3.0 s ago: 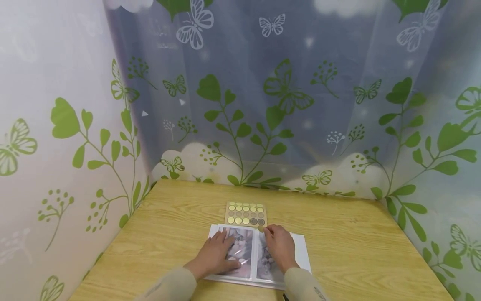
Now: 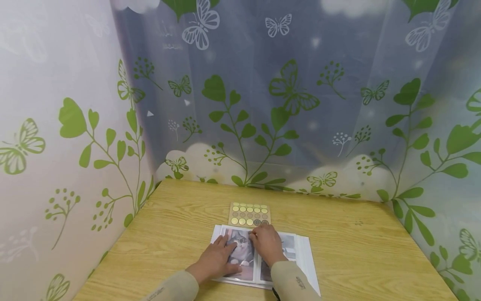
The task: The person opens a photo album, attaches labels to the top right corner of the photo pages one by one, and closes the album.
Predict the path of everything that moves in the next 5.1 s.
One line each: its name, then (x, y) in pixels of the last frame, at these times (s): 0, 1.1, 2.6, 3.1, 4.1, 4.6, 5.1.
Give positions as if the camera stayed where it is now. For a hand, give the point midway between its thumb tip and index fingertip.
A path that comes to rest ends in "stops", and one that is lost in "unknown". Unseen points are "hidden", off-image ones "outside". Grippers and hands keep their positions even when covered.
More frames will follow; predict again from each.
right hand: (250, 231) (246, 237) (239, 240) (243, 241) (248, 235) (246, 234) (240, 237)

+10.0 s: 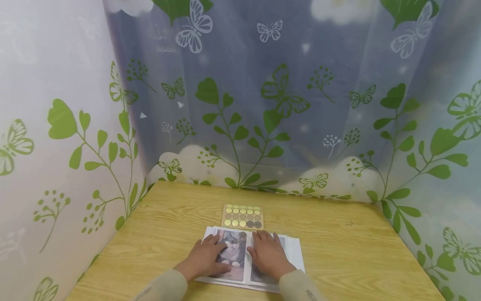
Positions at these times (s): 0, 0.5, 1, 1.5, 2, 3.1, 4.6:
sheet of round stickers: (243, 217) (243, 217) (243, 217) (243, 217) (243, 217) (249, 215) (259, 217)
round dark label: (250, 224) (250, 224) (250, 224) (250, 224) (250, 224) (257, 220) (265, 226)
left hand: (229, 250) (221, 231) (223, 218) (225, 215) (225, 220) (231, 211) (238, 215)
right hand: (251, 235) (266, 226) (268, 220) (265, 221) (261, 222) (269, 220) (280, 222)

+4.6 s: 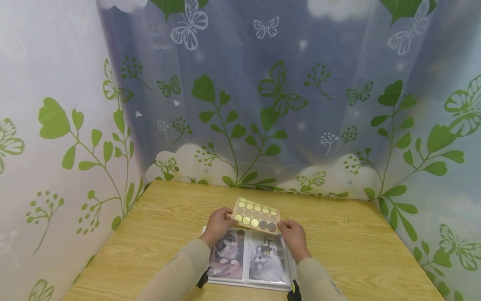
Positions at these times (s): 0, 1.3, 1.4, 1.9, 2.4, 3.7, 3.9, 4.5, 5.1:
sheet of round stickers: (256, 216) (254, 212) (254, 212) (251, 216) (249, 212) stops
left hand: (236, 214) (255, 218) (254, 218) (252, 219) (253, 220) stops
right hand: (277, 220) (275, 220) (274, 221) (274, 220) (258, 221) stops

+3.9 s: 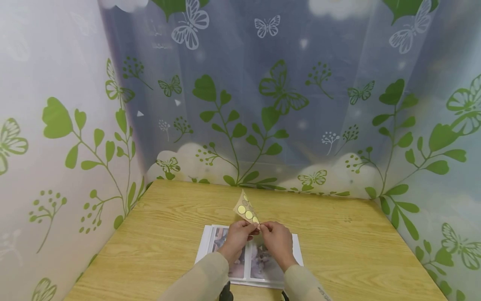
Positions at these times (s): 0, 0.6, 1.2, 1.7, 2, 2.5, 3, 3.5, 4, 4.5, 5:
sheet of round stickers: (247, 211) (246, 212) (248, 210) (251, 210) (250, 212) (238, 211) (227, 209) stops
round dark label: (259, 226) (258, 226) (260, 226) (264, 224) (267, 223) (277, 223) (285, 225) (286, 228) (286, 229) stops
left hand: (256, 222) (257, 221) (257, 222) (255, 221) (254, 220) (242, 214) (231, 211) (231, 213) (235, 212) (251, 221) (261, 245)
right hand: (260, 221) (257, 222) (260, 222) (264, 220) (268, 218) (276, 218) (283, 221) (287, 223) stops

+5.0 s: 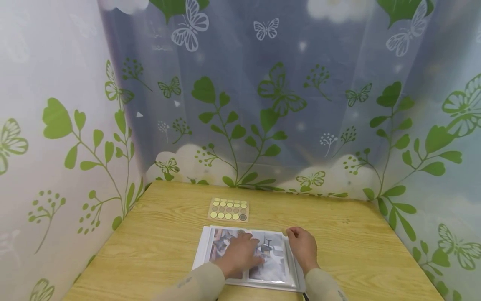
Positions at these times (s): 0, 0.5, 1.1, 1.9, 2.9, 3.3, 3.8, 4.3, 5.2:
round dark label: (286, 232) (286, 234) (284, 234) (280, 237) stops
left hand: (260, 246) (264, 258) (264, 259) unknown
right hand: (286, 226) (285, 228) (282, 228) (278, 232) (274, 240) (274, 241) (269, 238) (268, 237) (267, 244)

